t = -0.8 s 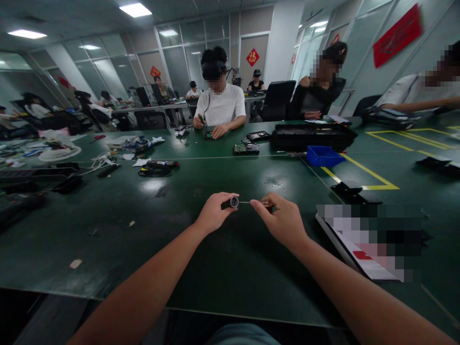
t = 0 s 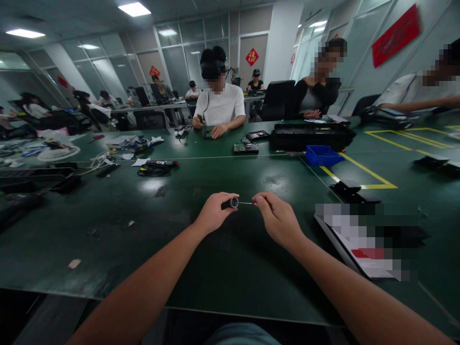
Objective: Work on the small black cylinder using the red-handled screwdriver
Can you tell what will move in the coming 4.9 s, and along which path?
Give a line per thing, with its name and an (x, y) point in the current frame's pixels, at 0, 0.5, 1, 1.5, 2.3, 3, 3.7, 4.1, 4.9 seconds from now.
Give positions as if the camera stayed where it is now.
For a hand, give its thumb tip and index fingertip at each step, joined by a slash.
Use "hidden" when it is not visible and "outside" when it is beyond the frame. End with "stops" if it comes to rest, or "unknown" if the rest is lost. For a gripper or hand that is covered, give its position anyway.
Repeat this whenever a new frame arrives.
right hand: (257, 198)/(253, 201) (270, 187)/(265, 194) (265, 189)/(262, 193) (258, 195)/(259, 201) (269, 186)/(264, 194) (261, 190)/(262, 201) (263, 194)/(259, 191) (269, 187)/(262, 192) (260, 191)/(261, 201)

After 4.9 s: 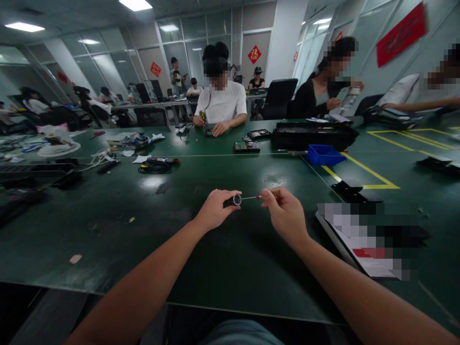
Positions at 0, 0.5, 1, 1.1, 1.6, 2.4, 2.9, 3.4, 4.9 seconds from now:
small black cylinder with silver rim: (234, 200) (234, 199) (233, 200) (233, 200) (234, 200) (233, 201) (234, 201) (233, 200) (220, 192)
red-handled screwdriver: (259, 197) (258, 198) (259, 200) (258, 200) (258, 198) (257, 197) (259, 195) (264, 196) (270, 196)
left hand: (240, 206)/(243, 194) (239, 206)/(242, 193) (238, 207)/(241, 194) (238, 207)/(241, 194) (239, 207)/(242, 195) (238, 207)/(241, 195) (239, 207)/(242, 194) (237, 204)/(240, 193) (226, 182)/(230, 181)
right hand: (263, 190)/(263, 199) (260, 193)/(260, 198) (264, 190)/(257, 188) (263, 192)/(258, 186) (261, 193)/(260, 188) (264, 193)/(262, 189) (267, 189)/(262, 191) (275, 184)/(270, 190) (265, 192)/(257, 192)

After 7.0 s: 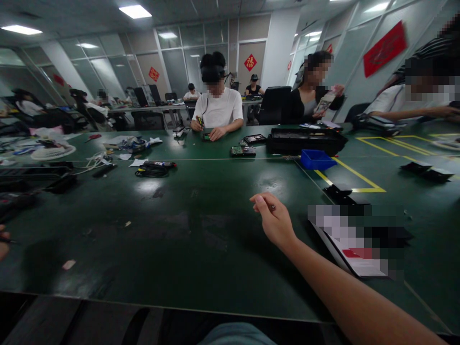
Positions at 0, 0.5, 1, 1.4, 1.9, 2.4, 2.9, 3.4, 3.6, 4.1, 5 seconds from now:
small black cylinder with silver rim: hidden hidden (110, 193) (190, 191) (231, 206) stops
red-handled screwdriver: (263, 203) (255, 208) (253, 199) (254, 202) (255, 203) (253, 199) (254, 198) (252, 202) (252, 202) (251, 203) (253, 199)
right hand: (257, 196)/(249, 202) (253, 196)/(252, 202) (251, 197)/(256, 200) (250, 198)/(254, 204) (250, 201)/(248, 206) (258, 197)/(255, 193) (260, 194)/(256, 193) (252, 196)/(264, 213) (251, 198)/(260, 211) (250, 205)/(247, 202) (258, 195)/(256, 196)

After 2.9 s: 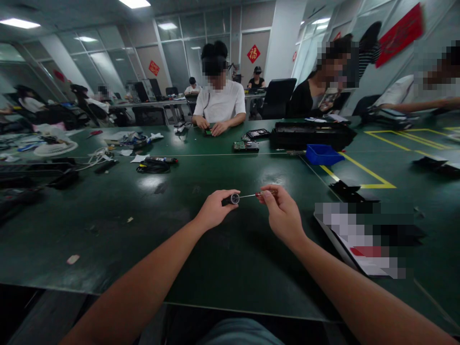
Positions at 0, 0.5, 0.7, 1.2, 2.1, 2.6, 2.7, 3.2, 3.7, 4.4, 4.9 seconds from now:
right hand: (264, 190)/(260, 189) (256, 192)/(268, 209) (254, 194)/(264, 208) (253, 201)/(251, 198) (262, 191)/(259, 192) (272, 185)/(267, 190) (271, 186)/(265, 190) (261, 192)/(259, 194) (259, 195)/(255, 193) (264, 192)/(257, 195) (270, 185)/(264, 192)

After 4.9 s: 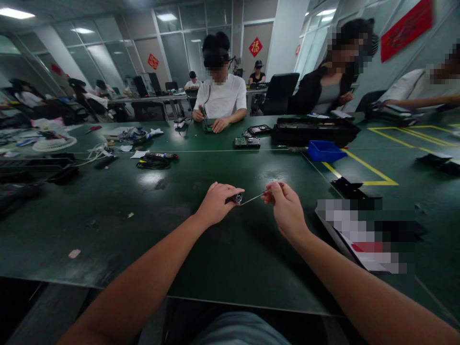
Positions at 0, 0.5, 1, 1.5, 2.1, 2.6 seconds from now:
left hand: (237, 202)/(244, 191) (237, 202)/(242, 191) (237, 204)/(241, 192) (237, 201)/(237, 190) (237, 197)/(236, 193) (237, 202)/(237, 202)

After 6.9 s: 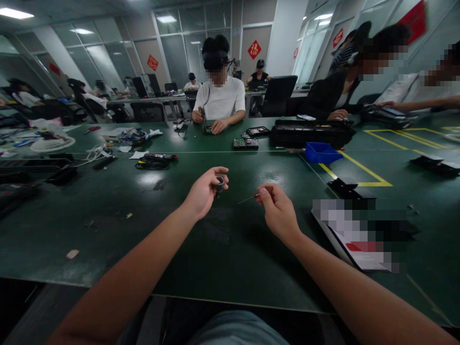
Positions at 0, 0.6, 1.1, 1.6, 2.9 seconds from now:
small black cylinder with silver rim: (218, 183) (232, 199) stops
left hand: (219, 184)/(226, 173) (237, 205)/(242, 193) stops
right hand: (261, 188)/(256, 192) (265, 188)/(261, 191) (265, 187)/(261, 187) (256, 190)/(266, 204) (272, 182)/(266, 186)

